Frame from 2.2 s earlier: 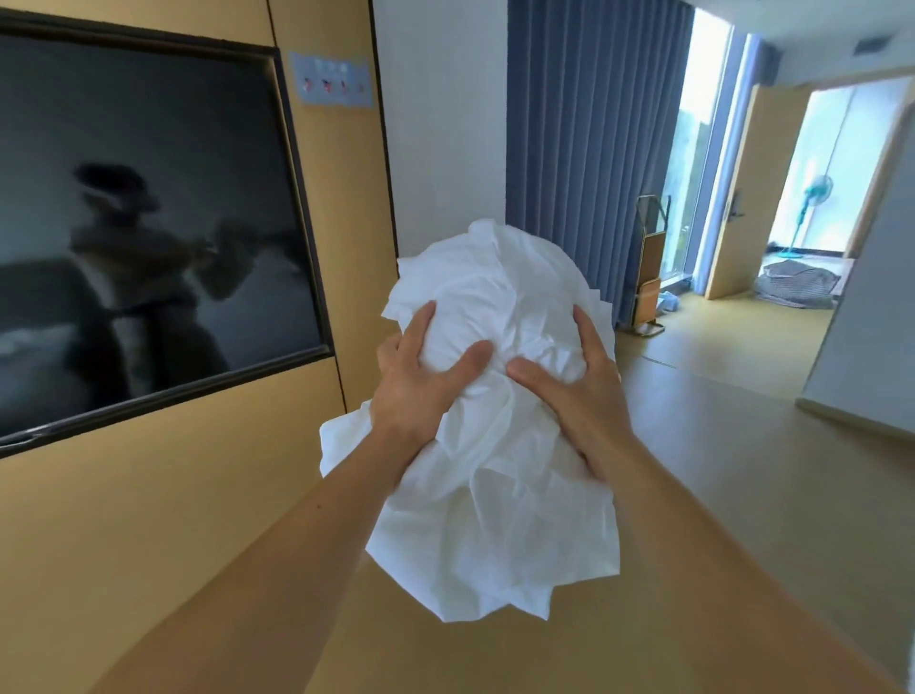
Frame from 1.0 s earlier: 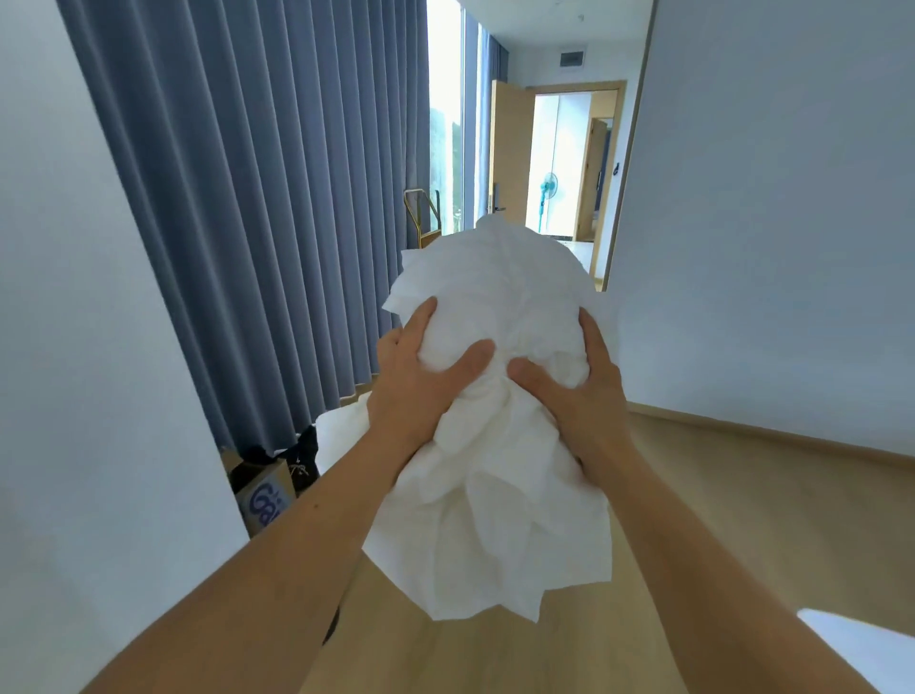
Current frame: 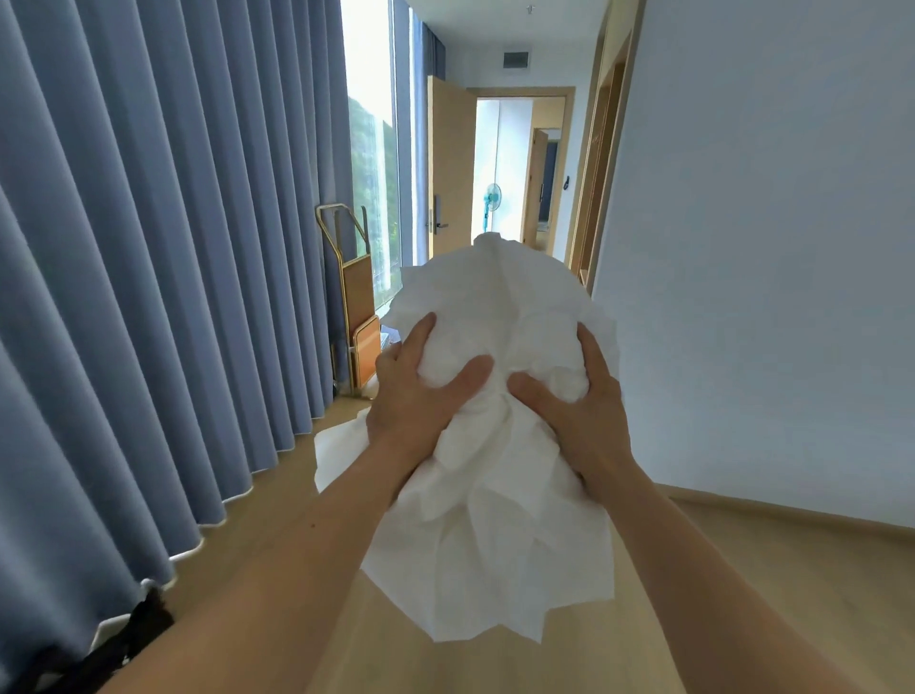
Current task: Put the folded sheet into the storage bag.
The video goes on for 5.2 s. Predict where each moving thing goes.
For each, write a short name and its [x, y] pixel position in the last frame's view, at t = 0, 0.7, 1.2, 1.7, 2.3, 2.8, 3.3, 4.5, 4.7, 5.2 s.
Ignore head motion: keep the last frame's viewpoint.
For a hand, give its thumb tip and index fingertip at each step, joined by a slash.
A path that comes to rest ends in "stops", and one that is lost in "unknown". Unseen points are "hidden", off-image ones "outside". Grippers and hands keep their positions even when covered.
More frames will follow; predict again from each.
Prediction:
bundled white sheet: [495, 429] [463, 296] [451, 258] [454, 235] [460, 224] [483, 213] [495, 211] [508, 202] [510, 200] [515, 199]
left hand: [483, 355]/[432, 308] [454, 259]/[427, 246] [444, 231]/[429, 221] [449, 213]/[435, 206] [458, 207]/[449, 200] [481, 199]/[474, 193] [493, 199]/[487, 194] [507, 194]/[502, 191] [509, 193]/[505, 190] [514, 192]/[509, 188]
right hand: [517, 372]/[580, 316] [471, 262]/[498, 245] [456, 234]/[483, 221] [458, 216]/[477, 207] [465, 209]/[484, 203] [487, 201]/[504, 196] [498, 201]/[513, 196] [510, 195]/[520, 190] stops

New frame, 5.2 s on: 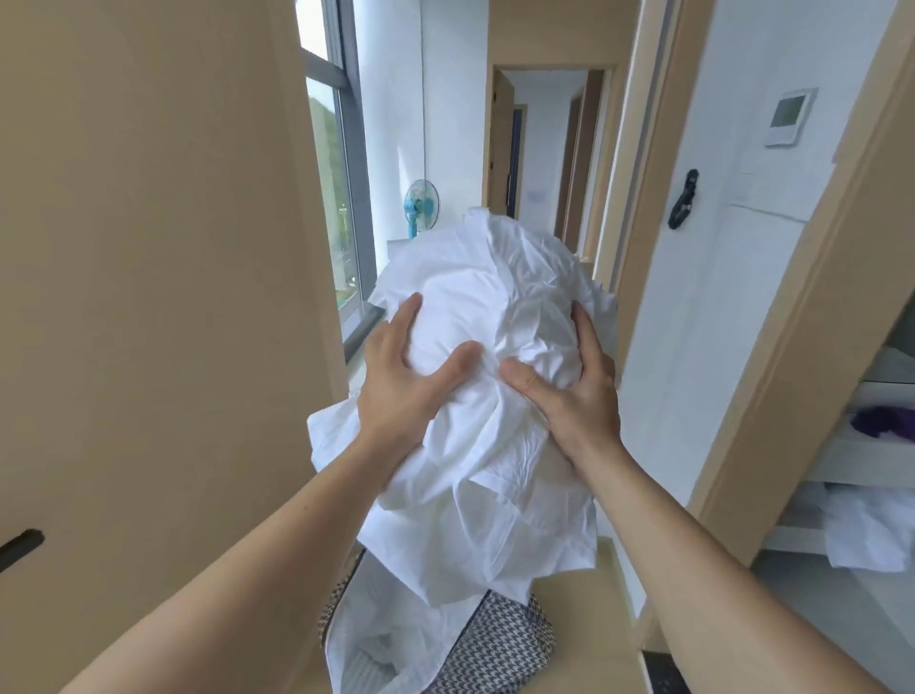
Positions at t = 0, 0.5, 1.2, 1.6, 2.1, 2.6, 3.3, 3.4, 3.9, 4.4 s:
bundled white sheet: [486, 408] [440, 366] [446, 477] [442, 539] [437, 576] [428, 557] [416, 543] [418, 534] [417, 535] [389, 565]
houndstooth storage bag: [436, 637] [436, 637] [436, 637] [436, 637] [436, 637] [460, 596] [454, 577] [452, 572] [454, 574] [425, 558]
left hand: [476, 347]/[421, 293] [431, 334]/[404, 313] [446, 460]/[429, 454] [441, 522]/[424, 520] [412, 525]/[402, 507] [397, 502]/[396, 506] [379, 493]/[379, 495] [373, 498]/[374, 500] [394, 527]/[381, 529] [341, 518]/[339, 523]
right hand: [506, 365]/[583, 294] [445, 340]/[485, 309] [454, 466]/[479, 459] [448, 522]/[473, 529] [451, 543]/[484, 541] [421, 545]/[446, 539] [410, 558]/[412, 551] [416, 548]/[420, 542] [422, 527]/[435, 510] [390, 556]/[395, 532]

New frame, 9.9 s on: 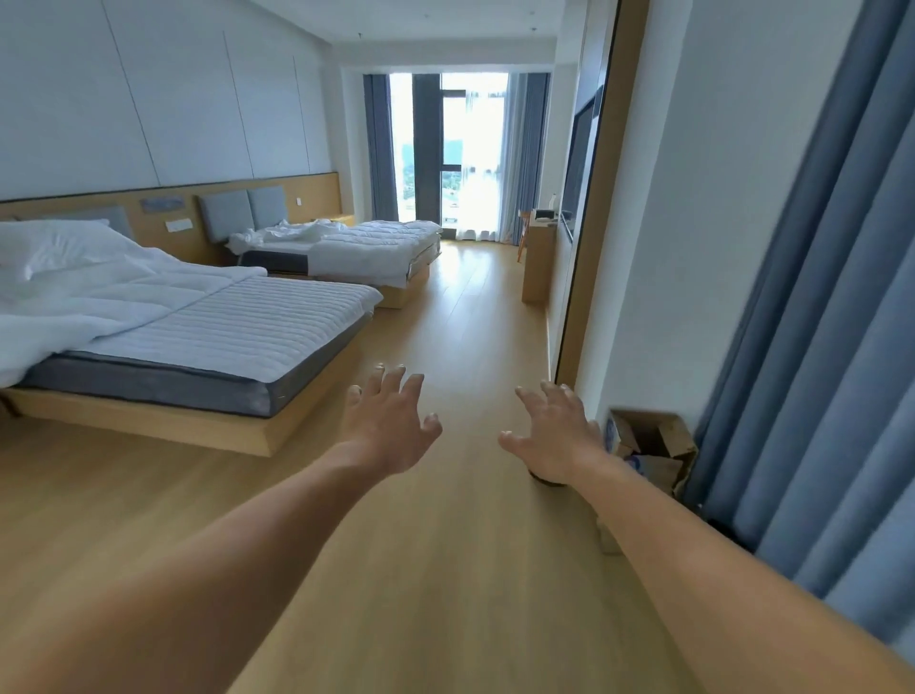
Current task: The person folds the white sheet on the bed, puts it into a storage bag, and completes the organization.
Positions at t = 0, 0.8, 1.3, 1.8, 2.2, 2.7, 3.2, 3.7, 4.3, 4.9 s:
left hand: [433, 410]/[416, 368] [457, 273]/[447, 256] [465, 245]/[455, 232] [447, 237]/[439, 229] [444, 228]/[438, 221] [426, 216]/[419, 210] [405, 205]/[399, 200] [396, 199]/[390, 194] [360, 195]/[353, 191] [329, 191]/[322, 187]
right hand: [502, 428]/[521, 383] [485, 284]/[494, 266] [486, 252]/[491, 239] [466, 240]/[470, 230] [457, 230]/[462, 222] [439, 220]/[440, 212] [417, 210]/[418, 204] [405, 203]/[406, 196] [371, 197]/[370, 191] [337, 196]/[335, 191]

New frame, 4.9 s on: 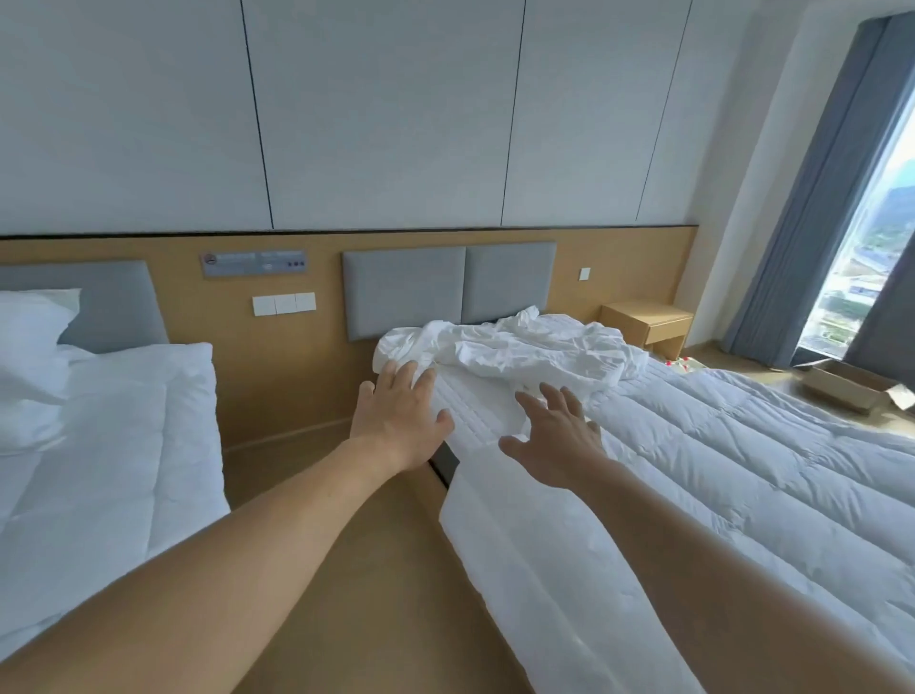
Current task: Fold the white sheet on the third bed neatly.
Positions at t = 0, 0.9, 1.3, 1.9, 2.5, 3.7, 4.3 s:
large crumpled white sheet: [522, 351] [522, 351] [522, 351] [522, 351] [522, 351] [529, 334] [536, 373]
left hand: [445, 404]/[430, 364] [379, 288]/[373, 275] [386, 276]/[380, 266] [411, 287]/[409, 282] [423, 334]/[421, 332] [507, 309]/[511, 312] [499, 353]/[507, 351]
right hand: [502, 436]/[519, 389] [403, 307]/[412, 289] [405, 289]/[413, 276] [424, 294]/[435, 285] [418, 341]/[440, 335] [527, 304]/[526, 312] [465, 383]/[477, 387]

